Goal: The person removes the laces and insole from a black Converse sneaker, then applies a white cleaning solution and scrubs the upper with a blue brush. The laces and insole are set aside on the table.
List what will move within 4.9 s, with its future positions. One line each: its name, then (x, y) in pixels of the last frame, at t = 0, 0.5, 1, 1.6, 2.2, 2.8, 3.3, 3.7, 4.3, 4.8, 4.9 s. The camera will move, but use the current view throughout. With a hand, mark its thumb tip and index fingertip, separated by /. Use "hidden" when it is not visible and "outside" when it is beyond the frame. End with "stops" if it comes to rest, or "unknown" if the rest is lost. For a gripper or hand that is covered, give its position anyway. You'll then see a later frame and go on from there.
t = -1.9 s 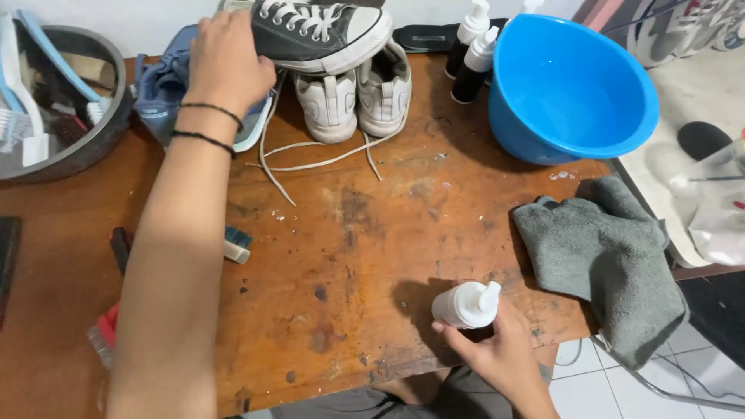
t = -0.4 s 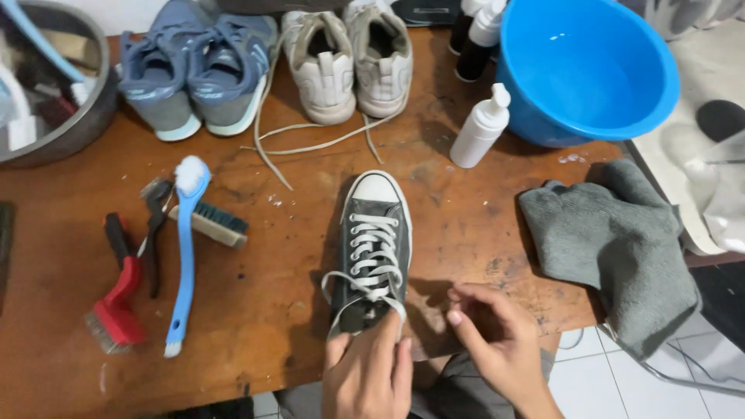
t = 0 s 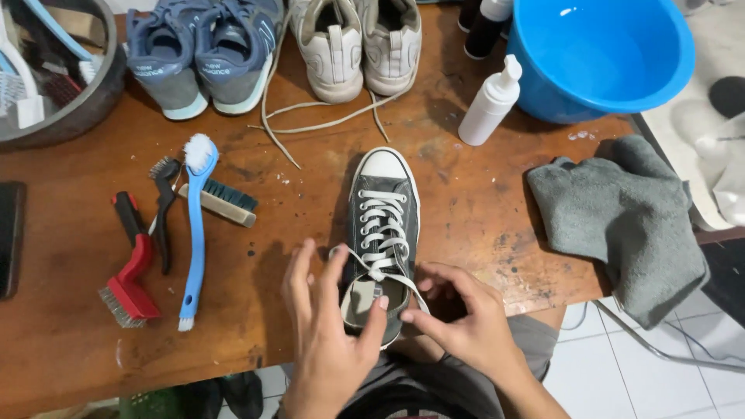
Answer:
black Converse sneaker: (382, 242) (393, 244) (389, 246) (390, 238) (393, 241) (387, 241) (404, 245) (399, 253) stops
flat white shoelace: (382, 239) (399, 244) (388, 237) (390, 235) (390, 242) (385, 232) (396, 238) (389, 242) (397, 248) (395, 250) (392, 240)
left hand: (379, 301)/(345, 250) (419, 304)/(392, 270) (397, 278)/(402, 260) (375, 260)/(386, 265) (361, 312)/(358, 301) (392, 263)/(367, 275) (371, 260)/(371, 265) (331, 265)/(333, 245) (356, 383)/(350, 356) (396, 263)/(391, 265) (396, 263)/(386, 264)
right hand: (404, 319)/(422, 267) (486, 316)/(474, 321) (475, 406)/(452, 382) (412, 279)/(419, 270) (567, 294)/(539, 286) (405, 260)/(403, 240) (413, 272)/(436, 264) (458, 220)/(443, 224) (499, 246)/(515, 240) (499, 310)/(507, 308) outside/(468, 347)

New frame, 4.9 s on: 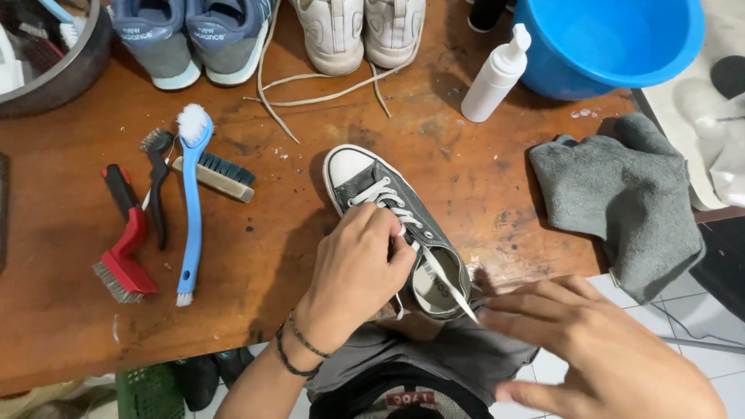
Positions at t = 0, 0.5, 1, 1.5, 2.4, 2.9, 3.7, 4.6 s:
black Converse sneaker: (398, 229) (393, 240) (385, 242) (379, 240) (385, 235) (393, 242) stops
flat white shoelace: (396, 218) (388, 222) (372, 228) (376, 227) (387, 229) (397, 228) (394, 225) (391, 225)
left hand: (398, 241)/(388, 242) (396, 232)/(394, 193) (359, 207)/(349, 187) (266, 206)/(244, 202) (350, 264)/(372, 203) (347, 266)/(376, 217) (377, 225)/(373, 230) (372, 216)/(372, 204)
right hand: (491, 396)/(472, 322) (399, 230)/(397, 230) (399, 238)/(399, 237) (413, 208)/(413, 224) (641, 319)/(502, 275) outside/(591, 401) (398, 236)/(398, 237) (466, 247)/(459, 249)

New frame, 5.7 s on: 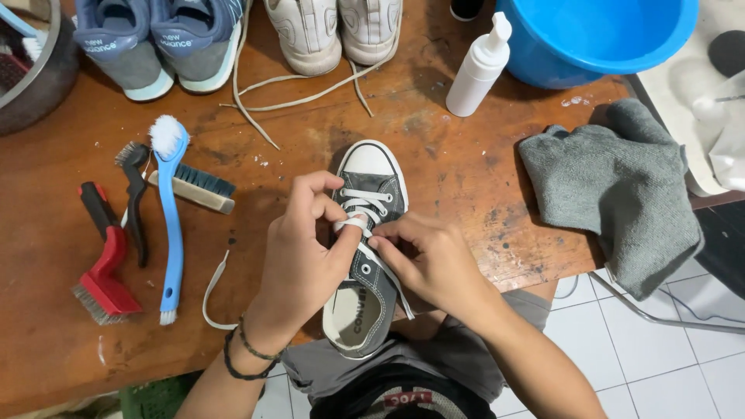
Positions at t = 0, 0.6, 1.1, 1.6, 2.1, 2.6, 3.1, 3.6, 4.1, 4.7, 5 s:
flat white shoelace: (362, 222) (362, 223) (361, 228) (370, 228) (378, 232) (386, 222) (385, 218) (382, 224) (376, 220) stops
left hand: (352, 222)/(338, 188) (312, 200)/(299, 192) (210, 181)/(241, 211) (139, 193)/(164, 211) (342, 331)/(331, 235) (365, 224)/(359, 239) (362, 211)/(358, 228) (339, 215)/(347, 234) (335, 212)/(332, 233) stops
right hand: (375, 238)/(372, 235) (406, 221)/(404, 225) (525, 213)/(487, 199) (680, 249)/(570, 172) outside (424, 245)/(413, 234) (407, 224)/(410, 241) (471, 192)/(444, 243) (585, 217)/(515, 270) (710, 308)/(571, 302) outside/(595, 383)

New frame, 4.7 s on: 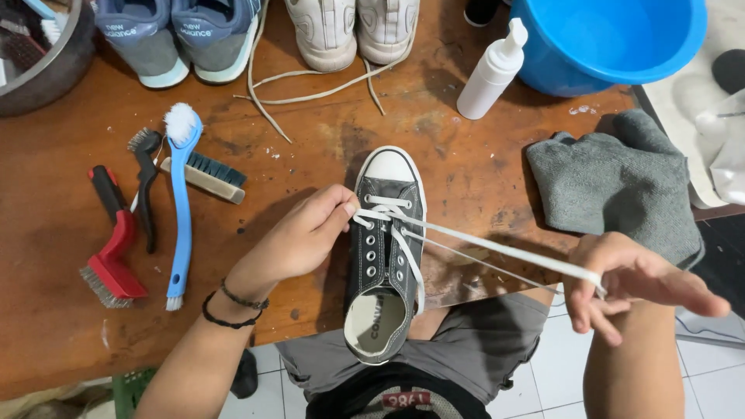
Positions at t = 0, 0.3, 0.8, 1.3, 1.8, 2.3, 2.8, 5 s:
black Converse sneaker: (385, 251) (384, 252) (382, 252) (404, 249) (418, 247) (418, 249) (404, 240) (460, 277)
flat white shoelace: (393, 216) (388, 216) (388, 218) (379, 223) (377, 217) (363, 228) (360, 226) hidden
left hand: (352, 202)/(344, 224) (349, 202)/(346, 221) (371, 220)/(370, 222) (355, 219)/(331, 177) (292, 183)/(258, 175) (169, 244)/(155, 269) (318, 258)/(320, 246) unknown
right hand: (718, 306)/(581, 299) outside/(603, 377) (389, 344)/(419, 274) (467, 294)/(476, 296) (483, 278)/(493, 281) (478, 278)/(487, 276) (440, 279)/(450, 259) (564, 274)/(554, 277)

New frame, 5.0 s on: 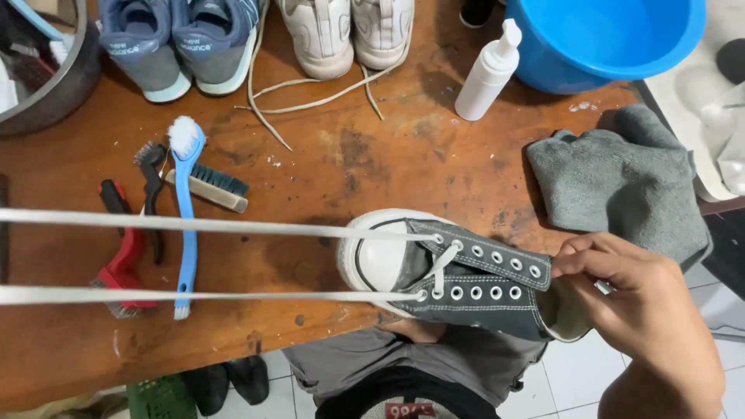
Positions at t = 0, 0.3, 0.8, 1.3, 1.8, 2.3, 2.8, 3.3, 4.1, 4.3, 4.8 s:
black Converse sneaker: (463, 275) (470, 231) (469, 234) (468, 234) (467, 234) (453, 232) (461, 232) (457, 225) stops
flat white shoelace: hidden (293, 233) (289, 231) (406, 217) (338, 213) (266, 229) (306, 232) stops
right hand: (570, 270)/(559, 273) (561, 241)/(541, 244) (522, 260)/(493, 221) (533, 253)/(491, 224) (528, 243)/(505, 214) (503, 251)/(499, 217) (519, 227)/(514, 198) (506, 231)/(493, 218) (510, 222)/(497, 209) stops

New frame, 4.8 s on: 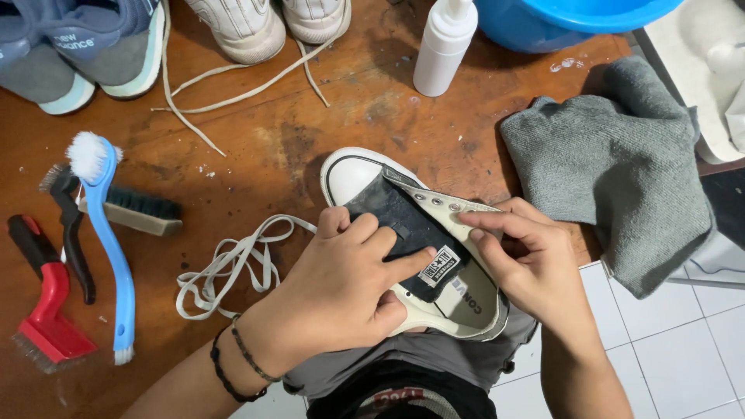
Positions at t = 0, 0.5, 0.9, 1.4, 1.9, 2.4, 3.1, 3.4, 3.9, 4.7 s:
flat white shoelace: (235, 267) (235, 267) (273, 259) (291, 379) (275, 396) (180, 291) (149, 226) (212, 275) (145, 267) (152, 308)
left hand: (390, 287)/(430, 255) (306, 326)/(251, 244) (302, 306)/(267, 260) (272, 390)/(288, 387) (273, 405)/(282, 308) (156, 247)/(175, 237) (196, 194)/(185, 179) (251, 254)/(226, 205) (212, 273)/(214, 257) (371, 203)/(357, 208)
right hand: (475, 232)/(458, 218) (472, 238)/(460, 223) (496, 251)/(495, 238) outside/(348, 365) (284, 386)/(273, 344) (293, 416)/(274, 378) (313, 383)/(306, 354) (312, 384)/(304, 357) (318, 411)/(312, 395) (434, 310)/(458, 254)

